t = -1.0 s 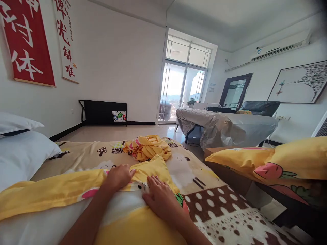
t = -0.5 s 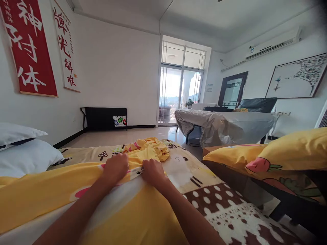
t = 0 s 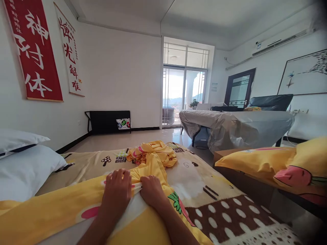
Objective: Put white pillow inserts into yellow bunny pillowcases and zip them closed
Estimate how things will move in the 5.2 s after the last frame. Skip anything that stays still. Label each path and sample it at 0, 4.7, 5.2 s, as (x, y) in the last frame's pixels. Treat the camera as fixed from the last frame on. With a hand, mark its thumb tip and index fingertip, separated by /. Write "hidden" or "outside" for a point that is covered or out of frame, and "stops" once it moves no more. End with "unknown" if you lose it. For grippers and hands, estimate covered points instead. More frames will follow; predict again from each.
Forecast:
white pillow insert: (87, 230) hidden (84, 218)
right hand: (144, 184)/(142, 184) (156, 176)/(152, 168) (157, 175)/(152, 168)

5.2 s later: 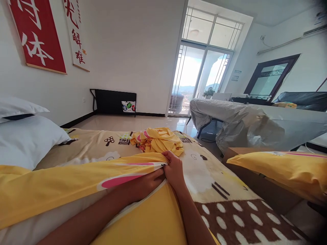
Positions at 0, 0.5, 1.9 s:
left hand: (166, 186)/(172, 184) (164, 179)/(170, 175) (159, 180)/(164, 182)

